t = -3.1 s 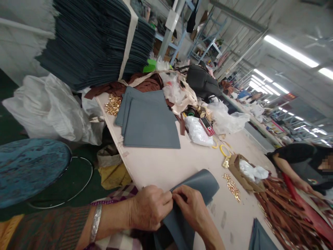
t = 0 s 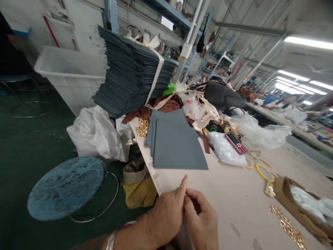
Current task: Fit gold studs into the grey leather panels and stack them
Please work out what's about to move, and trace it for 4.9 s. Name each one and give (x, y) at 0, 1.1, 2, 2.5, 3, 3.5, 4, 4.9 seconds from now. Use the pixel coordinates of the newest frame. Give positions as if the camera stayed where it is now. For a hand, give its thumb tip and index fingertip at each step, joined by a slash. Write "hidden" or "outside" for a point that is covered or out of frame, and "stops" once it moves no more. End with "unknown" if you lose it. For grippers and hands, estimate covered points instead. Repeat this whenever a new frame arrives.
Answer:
grey leather panel: (178, 142) (180, 205) (215, 226) (221, 232) (228, 237) (232, 245) (229, 244) (229, 239)
left hand: (181, 203)/(188, 179) (163, 209)/(168, 202) (186, 229)/(209, 220) unknown
right hand: (186, 198)/(182, 194) (180, 200)/(178, 203) unknown

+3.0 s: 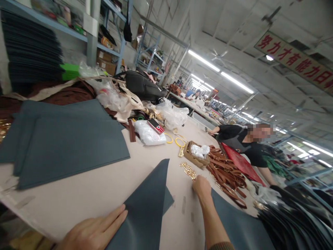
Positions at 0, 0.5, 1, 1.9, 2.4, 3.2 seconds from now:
grey leather panel: (146, 210) (140, 215) (132, 219) (132, 214) (133, 216) (130, 213)
left hand: (97, 245)/(128, 214) outside/(127, 217) outside/(122, 227) (112, 248)/(118, 233) outside/(117, 235) outside/(119, 231)
right hand: (197, 181)/(196, 182) (186, 184)/(188, 183) (126, 210)/(123, 219) (133, 216)/(124, 225) (133, 220)/(128, 227) (127, 210)/(124, 218)

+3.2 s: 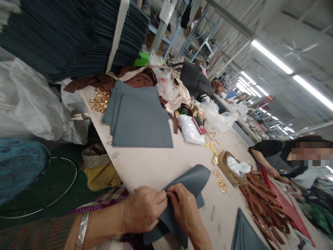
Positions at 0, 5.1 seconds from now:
left hand: (158, 216)/(163, 205) (106, 179)/(119, 164)
right hand: (171, 192)/(168, 197) (127, 159)/(125, 164)

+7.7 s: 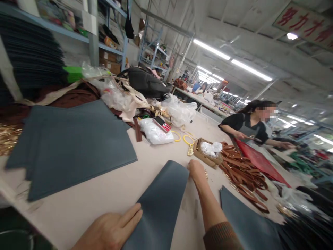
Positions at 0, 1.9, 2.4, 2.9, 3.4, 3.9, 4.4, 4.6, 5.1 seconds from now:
grey leather panel: hidden (151, 220) (173, 230) outside outside outside hidden hidden hidden
grey leather panel: (81, 149) (81, 149) (81, 149) (81, 149) (81, 149) (81, 149) (81, 149) (81, 149) (82, 205)
handful of gold studs: hidden hidden hidden hidden outside (108, 240) (80, 222) (44, 227) hidden
gold stud: hidden hidden (157, 221) (252, 240) outside hidden hidden hidden hidden
right hand: (191, 165)/(190, 166) (144, 205)/(146, 205) (191, 196)/(189, 184) outside outside/(178, 243) (113, 247)/(106, 236) (83, 211)/(84, 213) (79, 185)/(83, 181) (90, 220)/(78, 236)

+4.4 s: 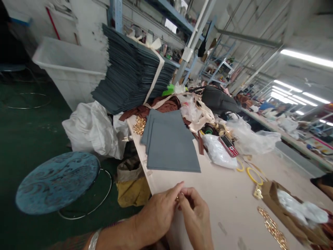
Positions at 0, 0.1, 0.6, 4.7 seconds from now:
grey leather panel: (172, 144) (172, 144) (170, 186) (216, 230)
handful of gold studs: (177, 199) (161, 188) hidden hidden
left hand: (175, 203)/(184, 183) (166, 189)/(171, 175) (151, 195)/(150, 201) (177, 232)/(201, 226)
right hand: (181, 193)/(177, 194) (178, 172)/(175, 169) (176, 201)/(170, 207) (268, 232)/(264, 236)

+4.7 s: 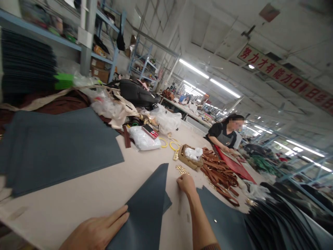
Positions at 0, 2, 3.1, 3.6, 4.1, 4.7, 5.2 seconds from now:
grey leather panel: (146, 208) (143, 203) (144, 214) (224, 218) (222, 232) hidden hidden
grey leather panel: (65, 149) (65, 149) (65, 149) (65, 149) (65, 149) (65, 149) (33, 158)
handful of gold studs: hidden hidden hidden hidden (116, 243) (66, 237) outside
gold stud: hidden hidden (129, 210) (211, 206) (217, 226) hidden hidden
right hand: (180, 180)/(179, 185) (128, 212)/(124, 214) (156, 188)/(163, 174) (249, 229)/(248, 222) (190, 245)/(188, 233) (89, 222)/(86, 226) (78, 167)/(78, 170)

